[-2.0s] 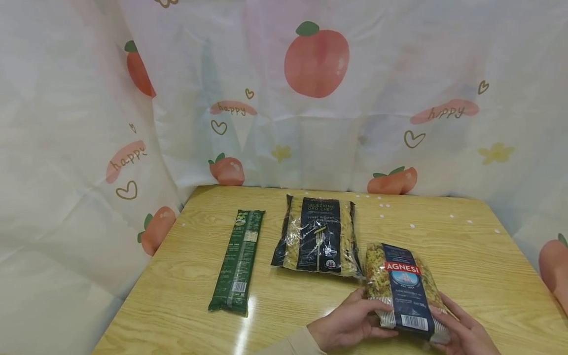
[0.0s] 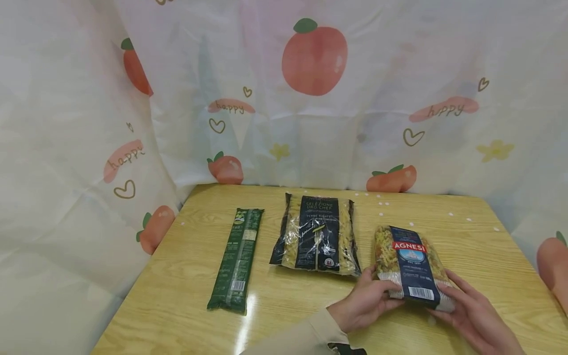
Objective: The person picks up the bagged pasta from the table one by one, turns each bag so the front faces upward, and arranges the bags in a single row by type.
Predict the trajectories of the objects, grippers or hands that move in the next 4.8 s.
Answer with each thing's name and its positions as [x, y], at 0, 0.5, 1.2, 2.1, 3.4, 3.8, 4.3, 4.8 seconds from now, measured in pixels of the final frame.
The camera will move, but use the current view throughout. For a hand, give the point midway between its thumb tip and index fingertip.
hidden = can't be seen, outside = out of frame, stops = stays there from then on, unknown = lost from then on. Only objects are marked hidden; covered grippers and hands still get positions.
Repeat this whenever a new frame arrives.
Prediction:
Agnesi pasta bag with blue and red label: [412, 265] [411, 254] [409, 243] stops
left hand: [400, 276] [400, 265] [398, 253] [397, 253] [369, 245] [344, 248] [304, 252] [261, 260]
right hand: [449, 271] [450, 262] [444, 250] [443, 246] [443, 233] [417, 236] [365, 249] [308, 269]

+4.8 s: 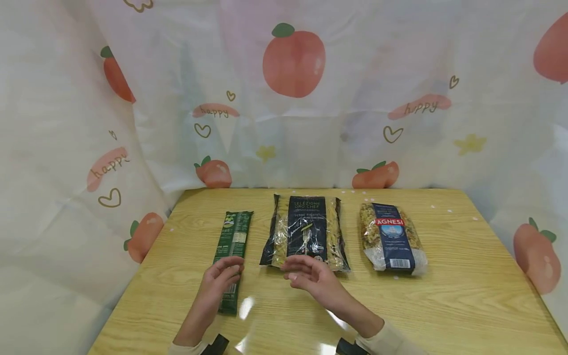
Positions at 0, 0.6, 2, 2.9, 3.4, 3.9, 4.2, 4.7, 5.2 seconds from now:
long green Olivoila spaghetti pack: [230, 258] [230, 258] [233, 266] [233, 270] [233, 272] [236, 274] [236, 276] stops
left hand: [251, 261] [226, 264] [224, 275] [229, 280] [228, 283] [230, 285] stops
right hand: [297, 267] [267, 282] [259, 280] [263, 280] [264, 281] [259, 284] [256, 287] [259, 290] [259, 292]

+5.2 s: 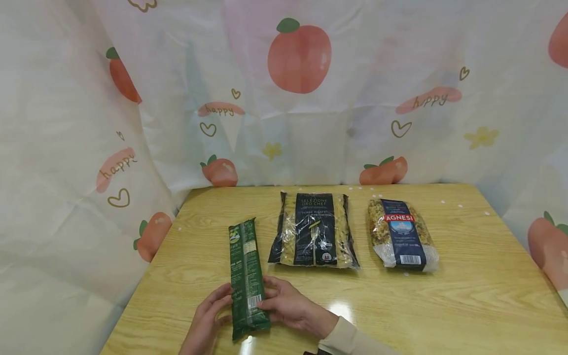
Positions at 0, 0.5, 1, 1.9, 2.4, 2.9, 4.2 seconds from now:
long green Olivoila spaghetti pack: [247, 277] [247, 277] [248, 276] [246, 274] [242, 273] [235, 276] [226, 287]
left hand: [239, 286] [243, 288] [248, 289] [250, 291] [249, 292] [246, 292] [241, 297]
right hand: [268, 290] [269, 287] [271, 287] [263, 287] [256, 289] [249, 297] [252, 296]

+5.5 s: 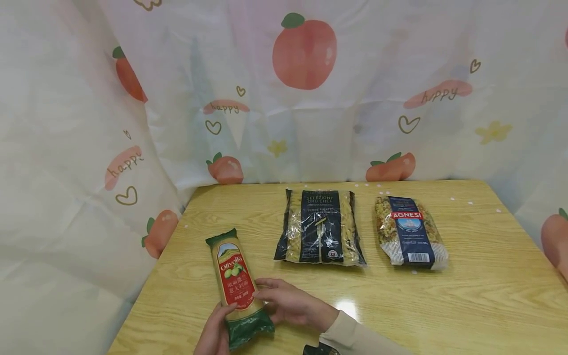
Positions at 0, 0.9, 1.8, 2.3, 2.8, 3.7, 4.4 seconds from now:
long green Olivoila spaghetti pack: [237, 286] [236, 287] [239, 282] [238, 270] [239, 257] [244, 239] [245, 235]
right hand: [265, 286] [262, 288] [265, 286] [264, 276] [263, 266] [260, 249] [260, 245]

